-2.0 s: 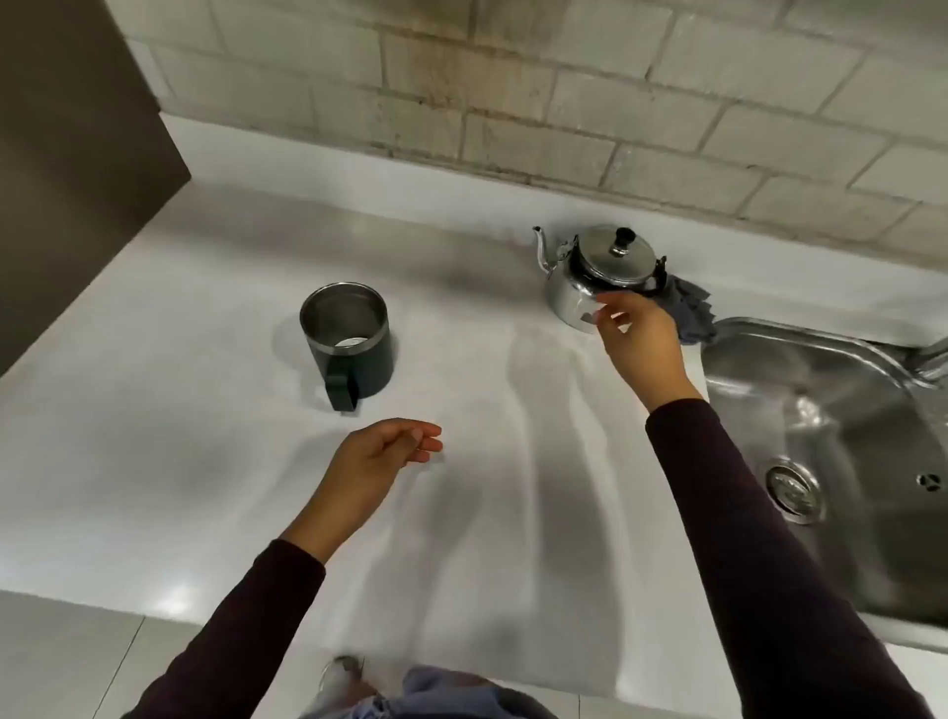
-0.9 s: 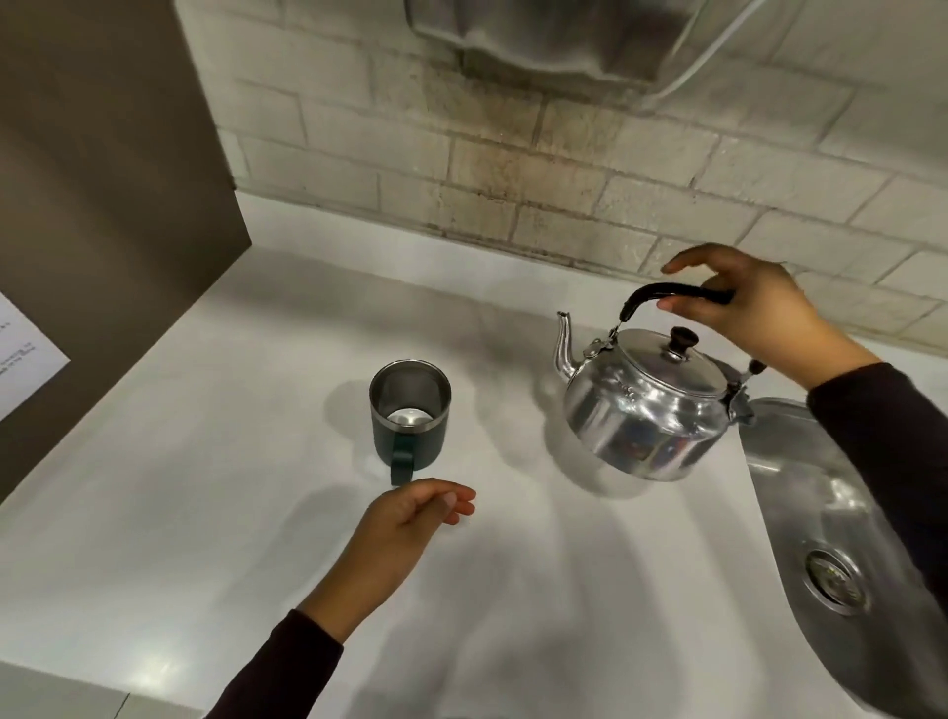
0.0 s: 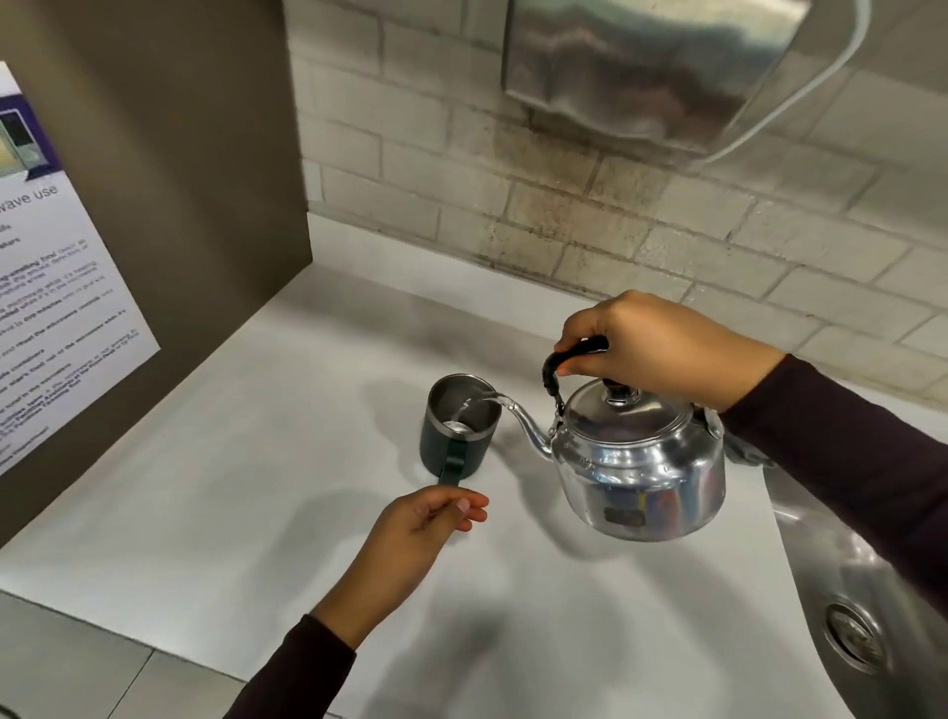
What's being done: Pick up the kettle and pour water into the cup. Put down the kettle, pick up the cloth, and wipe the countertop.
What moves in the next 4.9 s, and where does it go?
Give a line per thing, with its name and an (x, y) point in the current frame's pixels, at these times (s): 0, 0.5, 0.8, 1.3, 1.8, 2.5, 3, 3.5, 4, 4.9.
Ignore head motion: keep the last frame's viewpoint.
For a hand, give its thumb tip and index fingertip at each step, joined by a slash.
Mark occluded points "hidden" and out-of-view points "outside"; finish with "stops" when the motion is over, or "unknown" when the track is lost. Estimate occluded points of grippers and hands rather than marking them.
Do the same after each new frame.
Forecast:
silver kettle with black handle: (638, 460) (633, 454) (642, 451) (663, 457) (668, 452) (674, 447) (666, 448) (658, 490) (700, 440) (679, 401)
left hand: (464, 495)/(490, 501) (449, 489)/(472, 494) (451, 491)/(473, 496) (449, 486)/(475, 492) (441, 486)/(466, 503) (447, 482)/(471, 500) (453, 486)/(477, 501) (479, 490)/(504, 508) (535, 489)/(559, 507) (557, 483)/(584, 499)
right hand: (558, 366)/(554, 358) (529, 364)/(531, 357) (528, 362)/(534, 356) (529, 367)/(542, 358) (525, 348)/(555, 345) (519, 345)/(551, 339) (533, 339)/(563, 335) (682, 363)/(712, 396) (719, 365)/(741, 381) (692, 405)/(686, 395)

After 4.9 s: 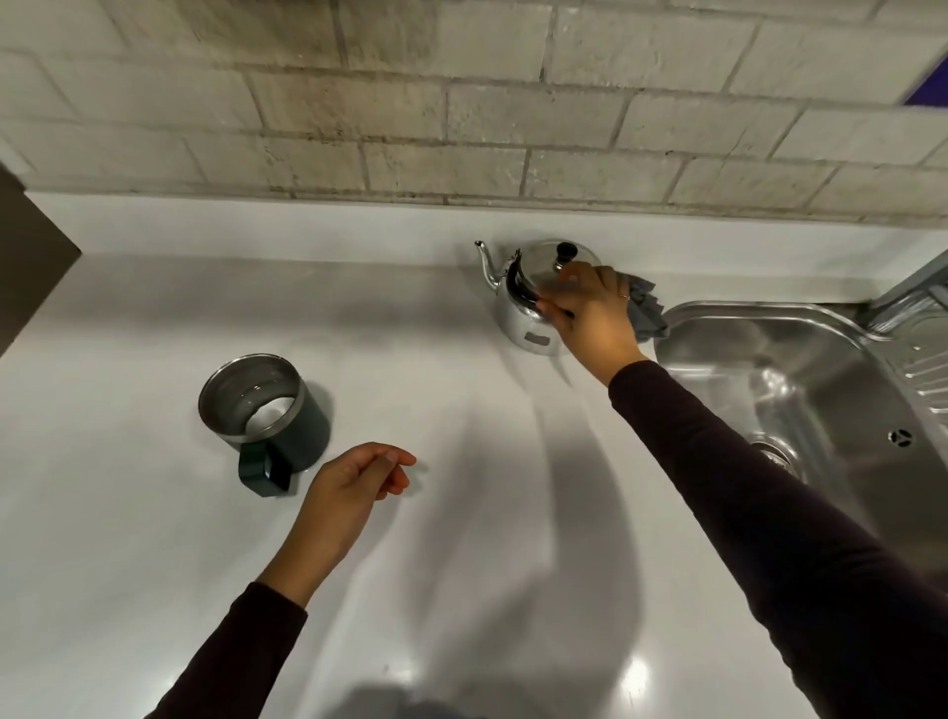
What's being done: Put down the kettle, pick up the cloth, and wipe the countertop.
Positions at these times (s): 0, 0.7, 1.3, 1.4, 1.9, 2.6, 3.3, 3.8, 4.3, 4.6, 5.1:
dark green metal mug: (265, 415) (265, 415) (265, 415) (265, 415) (254, 415) (149, 424) (153, 434) (258, 416) (264, 424) stops
gray cloth: (641, 308) (623, 336) (404, 454) (391, 458) (413, 422) (337, 420) (263, 512) (383, 486) (422, 489) (537, 453) (629, 331)
left hand: (387, 453)/(415, 464) (377, 466)/(405, 478) (199, 483)/(225, 477) (217, 472)/(228, 463) (263, 440)/(251, 486) (144, 456)/(127, 516) (149, 468)/(119, 538) (252, 447)/(236, 495) (210, 466)/(215, 480) (304, 505)/(298, 545) (439, 478)/(453, 505)
right hand: (548, 303)/(543, 292) (607, 370)/(602, 357) (399, 506)/(397, 494) (387, 484)/(390, 460) (398, 419)/(413, 383) (330, 434)/(327, 398) (252, 543)/(229, 514) (365, 498)/(376, 453) (410, 488)/(414, 453) (523, 443)/(523, 420) (611, 328)/(613, 316)

